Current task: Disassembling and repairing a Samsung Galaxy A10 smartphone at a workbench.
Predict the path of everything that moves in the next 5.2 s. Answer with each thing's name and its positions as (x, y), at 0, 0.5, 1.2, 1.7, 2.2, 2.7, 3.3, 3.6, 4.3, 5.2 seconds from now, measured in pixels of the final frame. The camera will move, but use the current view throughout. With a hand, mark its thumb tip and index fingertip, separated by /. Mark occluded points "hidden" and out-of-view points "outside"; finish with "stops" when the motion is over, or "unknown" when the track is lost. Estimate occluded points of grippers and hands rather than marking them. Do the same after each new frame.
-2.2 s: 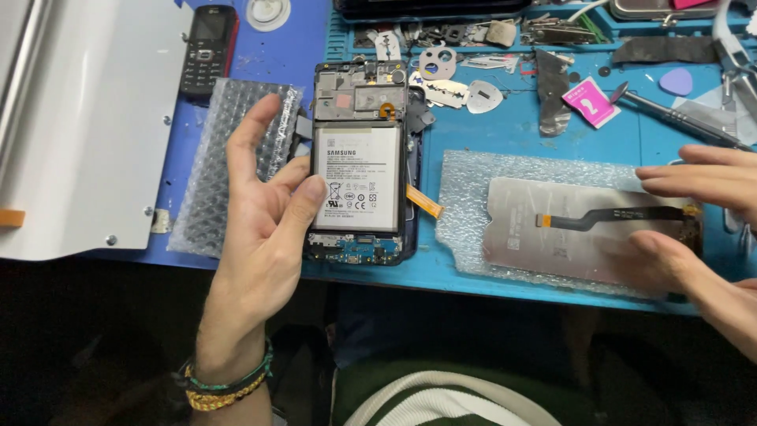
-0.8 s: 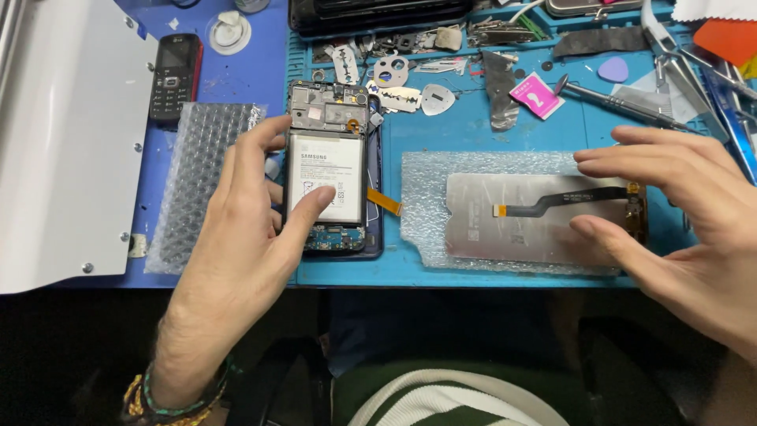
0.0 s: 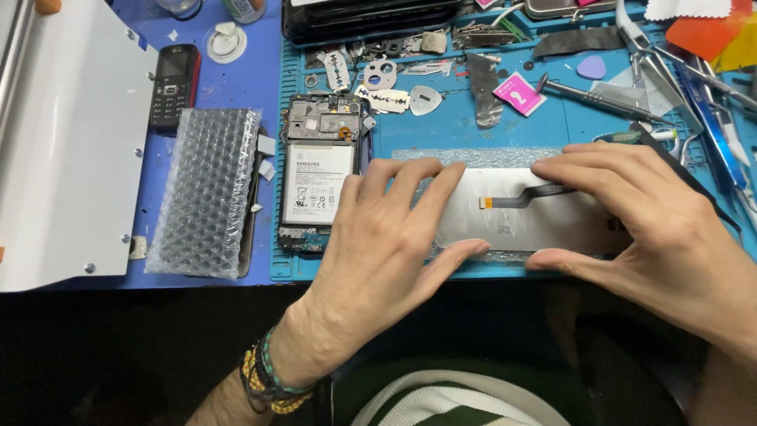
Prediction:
phone display panel with flex cable: (530, 213) (534, 216) (541, 217) (546, 214) (546, 212) (544, 213) (543, 207) (537, 208) (538, 209) (561, 185)
left hand: (481, 242)/(458, 163) (504, 259)/(461, 172) (502, 183)/(492, 182) (489, 172)/(489, 163) (485, 172)/(485, 166) (486, 165)/(483, 172) (453, 91)/(426, 108) (489, 157)/(483, 129) (456, 136)/(458, 95) (422, 154)/(432, 132)
right hand: (539, 269)/(542, 166) (535, 271)/(537, 165) (562, 211)/(561, 160) (564, 206)/(558, 155) (567, 209)/(562, 157) (566, 213)/(557, 160) (563, 206)/(560, 155) (560, 204)/(555, 156) (556, 205)/(557, 156) (606, 152)/(598, 126)

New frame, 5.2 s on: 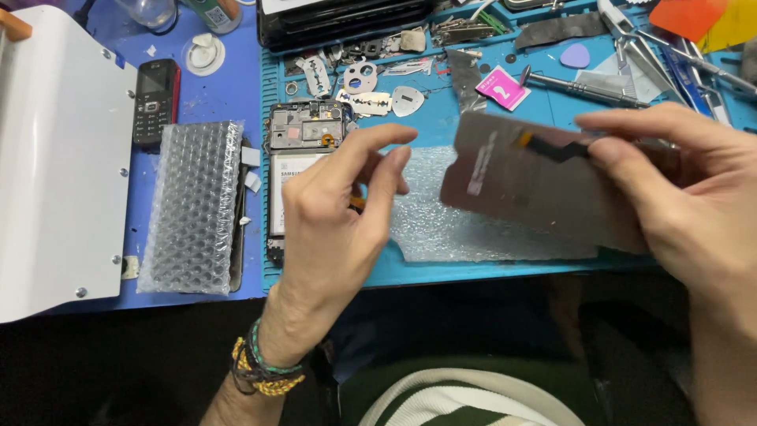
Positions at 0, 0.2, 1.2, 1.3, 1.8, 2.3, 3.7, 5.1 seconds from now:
phone display panel with flex cable: (556, 181) (569, 136) (541, 156) (539, 155) (560, 140) (553, 122) (557, 112) (538, 121)
left hand: (406, 160)/(414, 136) (497, 187)/(486, 165) (537, 153)/(529, 131) (518, 132)/(529, 128) (419, 111)/(434, 151) (530, 166)/(511, 206) (528, 177)/(510, 172) (509, 182)/(482, 201)
right hand: (598, 146)/(588, 120) (650, 126)/(648, 84) (603, 210)/(617, 140) (595, 212)/(612, 144) (633, 176)/(647, 105) (618, 176)/(647, 107) (620, 164)/(647, 94) (612, 178)/(627, 161)

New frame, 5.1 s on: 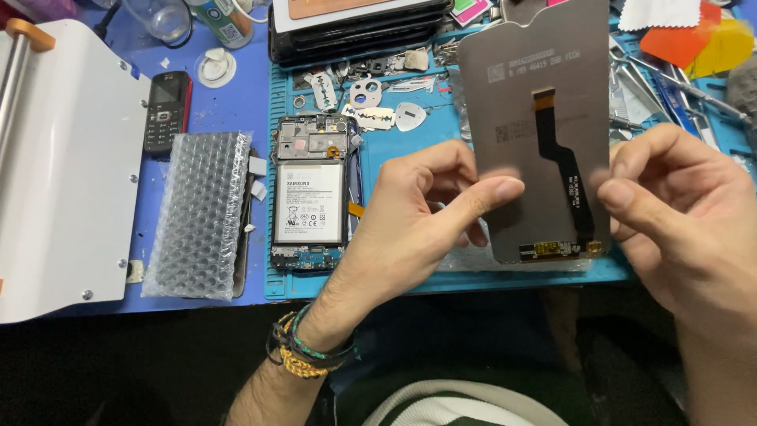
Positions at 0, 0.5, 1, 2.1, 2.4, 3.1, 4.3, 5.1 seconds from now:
phone display panel with flex cable: (538, 136) (555, 150) (533, 187) (517, 188) (503, 189) (500, 162) (501, 212) (503, 232)
left hand: (510, 193)/(484, 211) (500, 198)/(487, 124) (515, 269)/(478, 128) (508, 267)/(467, 135) (495, 259)/(465, 136) (465, 200)/(455, 128) (420, 224)/(381, 152) (490, 285)/(463, 167)
right hand: (609, 191)/(623, 175) (633, 190)/(664, 182) (583, 255)/(613, 257) (566, 281)/(617, 282) (613, 210)/(637, 116) (546, 273)/(563, 190) (516, 242)/(496, 229) (528, 287)/(516, 265)

